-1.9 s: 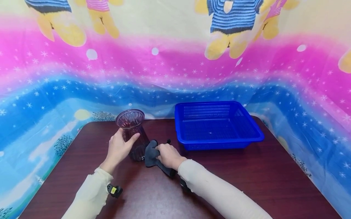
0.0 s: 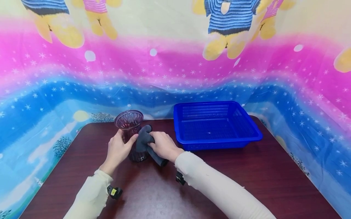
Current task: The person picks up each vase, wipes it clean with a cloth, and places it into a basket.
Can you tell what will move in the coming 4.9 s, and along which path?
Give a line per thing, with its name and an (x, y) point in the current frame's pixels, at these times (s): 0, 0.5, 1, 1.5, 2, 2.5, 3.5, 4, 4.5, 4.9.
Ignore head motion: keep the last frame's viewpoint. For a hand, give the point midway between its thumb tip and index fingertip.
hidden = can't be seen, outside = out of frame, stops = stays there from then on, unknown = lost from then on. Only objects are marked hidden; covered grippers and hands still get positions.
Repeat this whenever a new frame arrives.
dark gray cloth: (146, 142) (148, 149) (150, 152) (151, 155) (152, 155) (149, 152) (146, 141) (146, 143) (148, 149) (150, 152)
right hand: (149, 142) (151, 148) (153, 154) (155, 157) (155, 157) (153, 152) (148, 140) (148, 143) (151, 149) (153, 154)

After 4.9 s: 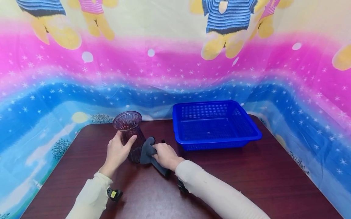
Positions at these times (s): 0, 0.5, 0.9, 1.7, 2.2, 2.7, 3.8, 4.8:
dark gray cloth: (149, 153) (150, 155) (150, 155) (147, 148) (145, 142) (145, 142) (150, 153) (149, 151)
right hand: (153, 155) (154, 157) (154, 156) (150, 148) (147, 141) (147, 142) (154, 157) (153, 152)

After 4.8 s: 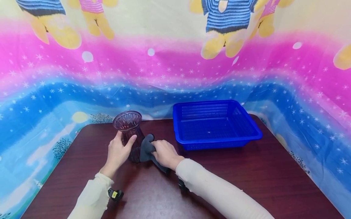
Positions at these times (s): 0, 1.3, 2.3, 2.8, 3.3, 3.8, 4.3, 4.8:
dark gray cloth: (149, 151) (145, 141) (148, 150) (150, 153) stops
right hand: (153, 152) (147, 140) (151, 150) (154, 154) stops

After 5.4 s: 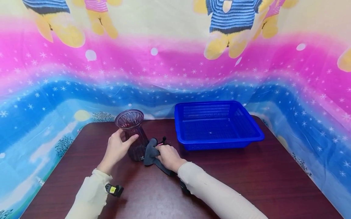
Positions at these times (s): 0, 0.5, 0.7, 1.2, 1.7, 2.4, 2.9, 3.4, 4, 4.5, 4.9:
dark gray cloth: (152, 154) (152, 154) (152, 154) (150, 150) (147, 144) (146, 138) (146, 141) (148, 146) (151, 152) stops
right hand: (157, 156) (156, 155) (156, 156) (153, 150) (150, 143) (148, 137) (149, 140) (152, 147) (155, 155) (155, 156) (154, 153)

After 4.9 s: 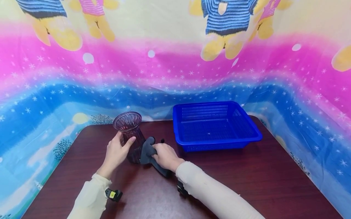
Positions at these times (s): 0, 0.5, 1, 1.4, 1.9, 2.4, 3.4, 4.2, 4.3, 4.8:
dark gray cloth: (149, 153) (146, 147) (144, 141) (144, 139) (146, 144) (148, 149) (150, 154) (147, 148) (146, 146) (144, 140)
right hand: (153, 155) (149, 148) (146, 142) (145, 139) (148, 144) (151, 150) (154, 156) (150, 149) (149, 148) (146, 141)

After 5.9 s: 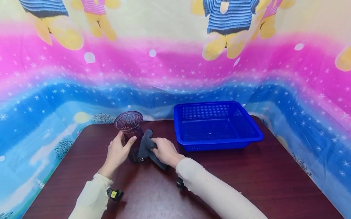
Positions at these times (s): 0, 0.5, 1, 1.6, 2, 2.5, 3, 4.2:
dark gray cloth: (148, 147) (151, 153) (151, 153) (149, 151) (147, 146) (144, 139) (145, 141) (150, 153)
right hand: (151, 146) (154, 154) (154, 156) (152, 152) (150, 147) (146, 140) (146, 141) (153, 155)

